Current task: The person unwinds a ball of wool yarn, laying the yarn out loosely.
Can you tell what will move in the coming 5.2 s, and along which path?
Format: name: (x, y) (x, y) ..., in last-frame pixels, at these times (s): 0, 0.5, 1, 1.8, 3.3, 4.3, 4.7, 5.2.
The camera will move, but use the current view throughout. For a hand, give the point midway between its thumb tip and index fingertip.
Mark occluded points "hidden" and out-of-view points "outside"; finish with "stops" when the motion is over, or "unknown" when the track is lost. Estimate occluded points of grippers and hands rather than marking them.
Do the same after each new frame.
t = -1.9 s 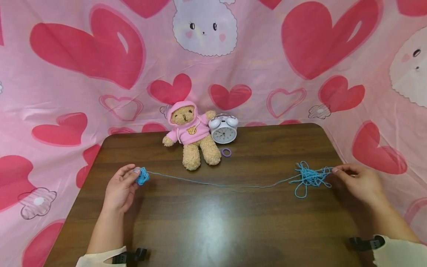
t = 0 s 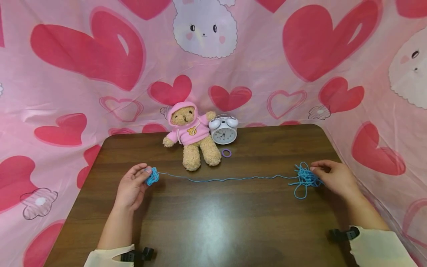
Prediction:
blue wool yarn: (153, 177) (156, 176) (163, 175) (179, 174) (199, 179) (187, 175) (182, 178) (177, 178)
left hand: (146, 169) (150, 167) (157, 166) (175, 166) (197, 170) (182, 168) (178, 170) (173, 170)
right hand: (314, 168) (292, 164) (270, 166) (237, 171) (209, 178) (235, 170) (244, 166) (257, 167)

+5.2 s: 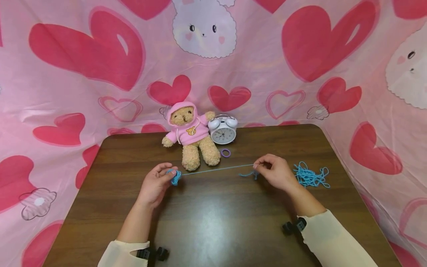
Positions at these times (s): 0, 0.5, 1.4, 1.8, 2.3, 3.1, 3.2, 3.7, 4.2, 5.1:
blue wool yarn: (176, 178) (174, 174) (160, 175) (154, 175) (143, 176) (133, 178) (134, 178) (143, 178) (147, 177) (154, 174)
left hand: (172, 170) (165, 169) (149, 171) (143, 173) (130, 175) (120, 176) (121, 177) (130, 176) (134, 175) (142, 171)
right hand: (256, 167) (268, 169) (295, 169) (310, 168) (327, 169) (340, 171) (337, 171) (330, 177) (337, 175) (308, 165)

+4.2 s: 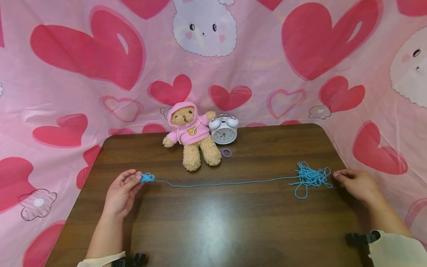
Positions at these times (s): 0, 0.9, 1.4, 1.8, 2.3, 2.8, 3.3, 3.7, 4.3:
blue wool yarn: (147, 178) (155, 174) (164, 173) (173, 172) (185, 170) (196, 171) (207, 171) (209, 171) (200, 170)
left hand: (135, 175) (143, 171) (153, 169) (163, 167) (175, 165) (188, 166) (198, 166) (199, 165) (191, 166)
right hand: (340, 175) (309, 165) (286, 166) (268, 166) (246, 168) (226, 175) (215, 180) (213, 181) (221, 179)

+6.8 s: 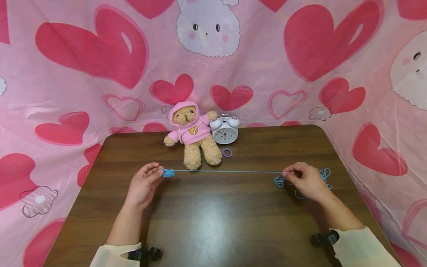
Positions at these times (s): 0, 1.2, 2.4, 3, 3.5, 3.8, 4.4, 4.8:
blue wool yarn: (168, 173) (159, 174) (154, 175) (157, 171) (154, 173) (152, 172) (149, 170) (139, 168)
left hand: (159, 169) (149, 170) (145, 171) (148, 169) (157, 173) (156, 172) (141, 168) (129, 166)
right hand: (286, 175) (324, 171) (331, 171) (329, 172) (329, 172) (329, 173) (335, 172) (341, 172)

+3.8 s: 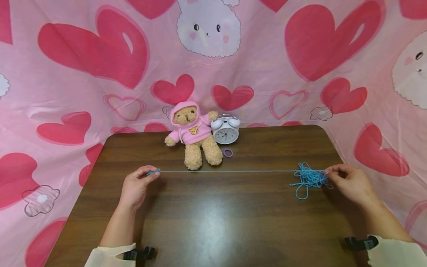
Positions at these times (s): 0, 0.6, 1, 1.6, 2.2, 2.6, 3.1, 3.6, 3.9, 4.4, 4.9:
blue wool yarn: (153, 172) (149, 170) (140, 168) (138, 168) (144, 168) (153, 168) (162, 170) (172, 170) (176, 171) (186, 176) (193, 179)
left hand: (157, 172) (142, 167) (130, 165) (128, 164) (135, 164) (143, 164) (153, 164) (165, 165) (172, 167) (184, 171) (191, 173)
right hand: (330, 173) (337, 172) (343, 173) (342, 175) (339, 173) (320, 166) (288, 162) (264, 164) (250, 166) (225, 173) (205, 182)

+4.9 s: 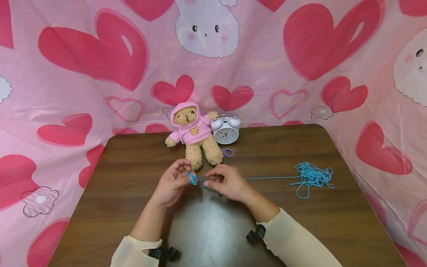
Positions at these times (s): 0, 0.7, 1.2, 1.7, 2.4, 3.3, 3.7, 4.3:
blue wool yarn: (193, 179) (195, 178) (189, 175) (187, 172) (176, 166) (160, 167) (153, 166) (145, 165)
left hand: (191, 173) (192, 172) (185, 169) (177, 167) (165, 164) (149, 163) (143, 163) (137, 164)
right hand: (205, 181) (201, 182) (213, 178) (232, 174) (253, 173) (282, 170) (295, 173) (319, 174)

